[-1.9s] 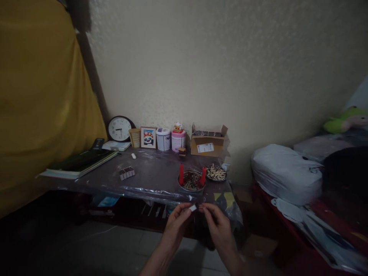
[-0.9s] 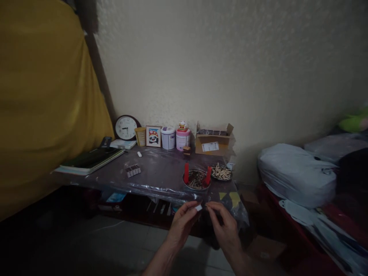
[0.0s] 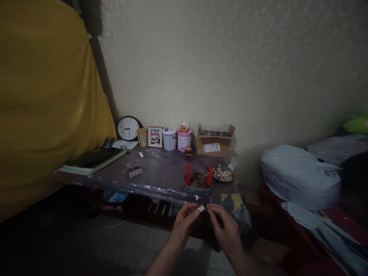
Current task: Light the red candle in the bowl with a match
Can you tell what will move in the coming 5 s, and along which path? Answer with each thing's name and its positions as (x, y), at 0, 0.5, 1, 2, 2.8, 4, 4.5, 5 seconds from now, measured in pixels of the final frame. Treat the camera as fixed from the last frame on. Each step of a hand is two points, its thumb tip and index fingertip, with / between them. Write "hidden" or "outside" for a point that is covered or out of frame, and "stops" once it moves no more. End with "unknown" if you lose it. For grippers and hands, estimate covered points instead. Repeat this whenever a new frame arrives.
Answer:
small matchbox: (201, 209) (201, 208) (201, 208) (197, 204) (194, 202) stops
wooden match: hidden hidden (207, 206) (221, 197) (228, 196) (225, 194) (224, 191) (220, 180)
left hand: (198, 210)/(197, 207) (198, 211)/(198, 207) (197, 209)/(197, 207) (193, 206)/(195, 205) (191, 204)/(192, 205) stops
right hand: (212, 213)/(208, 210) (212, 213)/(208, 210) (213, 211)/(208, 210) (227, 199)/(224, 200) (234, 198)/(231, 199) (231, 198)/(231, 198) (230, 194)/(228, 196) (226, 182)/(225, 184)

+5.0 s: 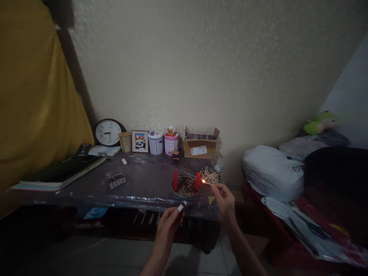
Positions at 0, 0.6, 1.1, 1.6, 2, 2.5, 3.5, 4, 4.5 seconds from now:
small matchbox: (181, 208) (180, 207) (180, 207) (180, 207) (180, 207) (181, 207) (181, 209) (182, 210) (191, 220)
wooden match: (207, 183) (205, 174) (202, 173) (204, 173) (204, 172) (223, 174) (213, 182) hidden hidden
left hand: (177, 210)/(179, 212) (176, 209)/(179, 211) (176, 209)/(179, 210) (176, 209)/(179, 210) (176, 209)/(179, 210) (176, 210)/(178, 211) (177, 210)/(180, 212) (178, 210)/(181, 212) (187, 219)/(187, 220)
right hand: (213, 185)/(212, 187) (209, 175)/(208, 177) (206, 174)/(205, 176) (207, 175)/(207, 176) (209, 174)/(208, 176) (229, 174)/(228, 179) (215, 179)/(216, 181) (213, 172)/(214, 170) (197, 214)/(195, 216)

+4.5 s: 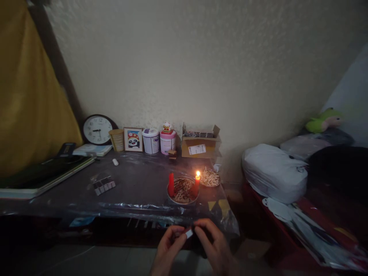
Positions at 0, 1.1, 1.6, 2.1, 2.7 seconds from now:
left hand: (185, 233)/(185, 232) (189, 237)/(188, 230) (188, 238)/(188, 230) (186, 241)/(190, 231) (188, 241)/(190, 231)
right hand: (197, 227)/(194, 228) (190, 241)/(188, 233) unknown

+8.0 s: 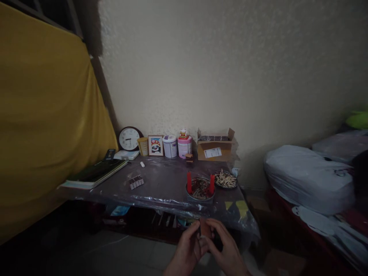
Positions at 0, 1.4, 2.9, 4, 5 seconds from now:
small matchbox: (205, 228) (205, 228) (205, 228) (206, 240) (202, 227)
left hand: (200, 222)/(206, 224) (200, 224)/(203, 222) (200, 224)/(206, 223) (205, 227)/(209, 225) (198, 221)/(204, 217)
right hand: (209, 236)/(205, 224) (210, 234)/(205, 221) (213, 226)/(211, 219) (213, 228)/(212, 230) (204, 229)/(204, 217)

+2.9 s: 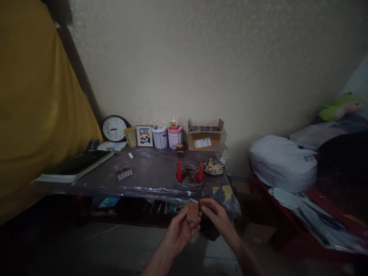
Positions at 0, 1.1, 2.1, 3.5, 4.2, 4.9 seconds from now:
small matchbox: (193, 211) (194, 220) (191, 210) (196, 228) (196, 222) (196, 222)
left hand: (189, 208)/(195, 206) (193, 210)/(198, 208) (187, 205)/(193, 201) (197, 216)/(198, 216) (194, 212)/(195, 206) (194, 212)/(197, 208)
right hand: (201, 208)/(200, 202) (201, 210)/(200, 212) (192, 212)/(193, 202) (202, 221)/(200, 227) (206, 216)/(201, 218) (203, 212)/(201, 216)

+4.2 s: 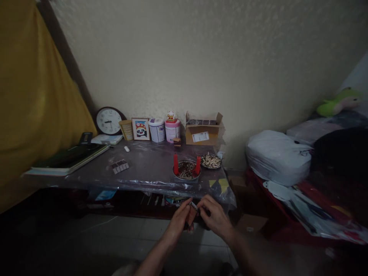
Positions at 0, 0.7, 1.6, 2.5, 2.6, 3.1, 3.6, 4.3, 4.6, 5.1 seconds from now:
small matchbox: (192, 214) (193, 214) (191, 212) (187, 204) (187, 205) (187, 205) (187, 208) (189, 201) stops
left hand: (191, 204)/(192, 199) (191, 204)/(193, 200) (189, 202)/(192, 198) (181, 197)/(184, 189) (181, 196)/(184, 189) (183, 197)/(187, 194) (183, 198)/(187, 198) (189, 201)/(189, 194) stops
right hand: (202, 208)/(198, 210) (200, 204)/(198, 208) (204, 197)/(202, 199) (190, 217)/(191, 194) (189, 217)/(191, 194) (191, 214)/(190, 195) (189, 216)/(188, 198) (203, 197)/(202, 189) (207, 193)/(204, 190) (202, 196)/(200, 195)

